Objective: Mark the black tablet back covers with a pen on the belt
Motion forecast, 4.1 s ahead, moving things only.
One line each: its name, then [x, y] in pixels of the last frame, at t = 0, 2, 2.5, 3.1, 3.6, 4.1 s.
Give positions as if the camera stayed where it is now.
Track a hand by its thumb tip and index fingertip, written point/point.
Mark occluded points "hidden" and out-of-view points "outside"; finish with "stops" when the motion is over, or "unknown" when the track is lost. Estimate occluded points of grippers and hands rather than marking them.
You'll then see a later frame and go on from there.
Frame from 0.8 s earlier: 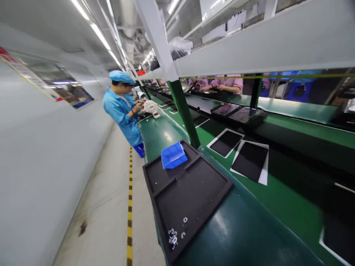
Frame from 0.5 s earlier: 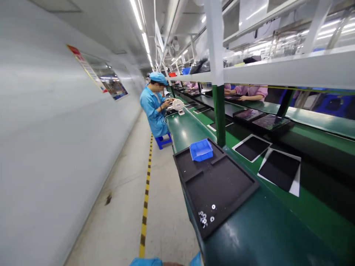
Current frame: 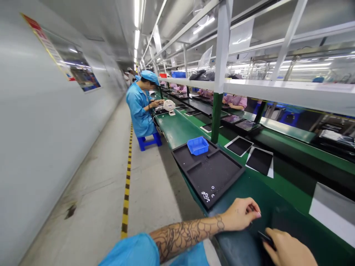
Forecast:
black pen with cream tip: [265, 238] hidden [289, 223] [292, 223] [294, 226] [314, 222]
black tablet back cover: [288, 225] [278, 234] [275, 234] [279, 242] [283, 255] [287, 248]
left hand: [261, 218]/[260, 215] [269, 219]/[271, 215] unknown

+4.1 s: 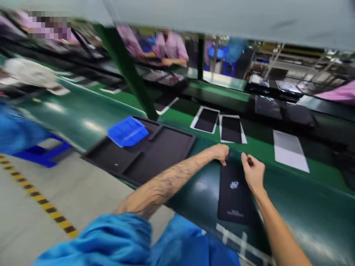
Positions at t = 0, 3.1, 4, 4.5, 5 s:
black pen with cream tip: [250, 160] outside [289, 138] [220, 174] [235, 157]
black tablet back cover: [235, 188] [318, 153] [314, 161] stops
black tablet back cover: [231, 129] [231, 129] [272, 134] [233, 178] [232, 183]
small silver camera ring: hidden hidden hidden [211, 168] [219, 159]
right hand: [243, 157]/[249, 171] [330, 160]/[331, 160] [284, 139]/[284, 138] [220, 168]/[224, 176] [231, 157]/[233, 156]

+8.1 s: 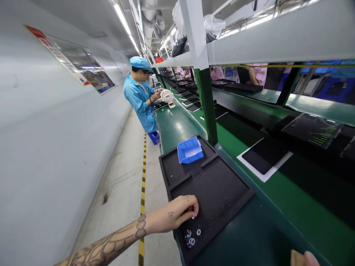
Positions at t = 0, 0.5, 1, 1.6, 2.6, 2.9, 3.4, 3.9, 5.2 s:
small silver camera ring: [193, 217] hidden hidden hidden hidden outside outside outside hidden

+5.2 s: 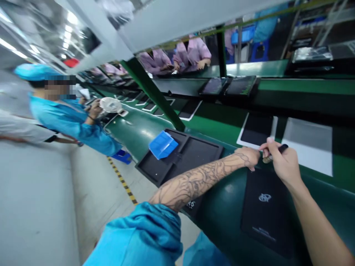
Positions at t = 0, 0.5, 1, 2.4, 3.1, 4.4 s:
black pen with cream tip: [276, 153] [276, 158] [276, 161] [273, 162] [256, 161] hidden
black tablet back cover: [266, 207] [261, 200] [260, 200] [260, 200] [259, 201] [298, 204]
right hand: [268, 138]/[265, 153] [282, 143]/[276, 155] [276, 147]/[279, 165] [271, 148]/[277, 168] [245, 152]/[252, 169] [304, 222]/[306, 216]

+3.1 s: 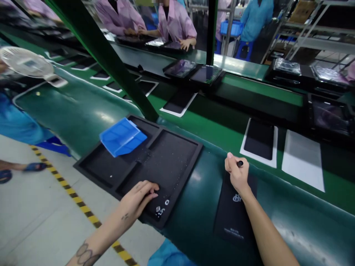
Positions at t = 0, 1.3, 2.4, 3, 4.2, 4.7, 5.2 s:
black pen with cream tip: [237, 164] hidden [306, 143] [238, 197] [297, 187] stops
black tablet back cover: [236, 205] [267, 204] outside stops
black tablet back cover: [260, 139] [260, 139] [284, 145] [251, 218] [238, 205] stops
small silver camera ring: hidden [247, 217] [235, 217] [218, 184] [240, 173] [238, 172] hidden
left hand: [155, 190]/[156, 190] [245, 220]/[243, 214] [234, 215]/[236, 219] [218, 181]/[216, 180] [241, 171]/[239, 170] [240, 172]/[237, 171] [238, 173]/[240, 162]
right hand: [228, 154]/[232, 172] [270, 221]/[270, 213] [301, 146]/[302, 139] [234, 200]/[232, 201] [300, 173]/[295, 176] [298, 171]/[294, 175] [304, 170]/[298, 183]

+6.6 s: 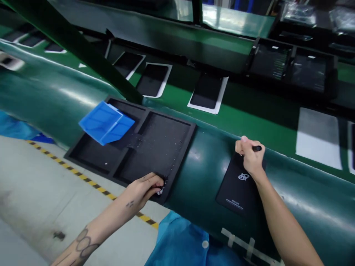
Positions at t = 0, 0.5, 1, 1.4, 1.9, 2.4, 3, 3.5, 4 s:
black pen with cream tip: [254, 149] [253, 147] [254, 149] [259, 147] [277, 228] outside [245, 98] [282, 90] [220, 188]
black tablet back cover: [240, 182] [226, 174] [226, 167] [251, 175] [253, 186] outside outside stops
black tablet back cover: [207, 91] [207, 91] [207, 91] [207, 91] [207, 91] [207, 91] [236, 99] [270, 90] [243, 200]
small silver camera ring: hidden [155, 187] [151, 175] [213, 195] [241, 203] [220, 193] [219, 195] [219, 194] [196, 180]
left hand: [160, 185]/[162, 190] [153, 182]/[156, 186] [148, 174]/[151, 175] [207, 191]/[212, 196] [239, 201]/[242, 205] [218, 190]/[217, 191] [220, 188]/[219, 191] [218, 189]/[219, 191] [196, 175]/[194, 174]
right hand: [242, 137]/[247, 155] [241, 135]/[249, 154] [243, 137]/[247, 156] [251, 134]/[250, 154] [261, 207]/[260, 194] outside [238, 104]/[242, 103] [271, 93]/[266, 95] [215, 191]/[218, 191]

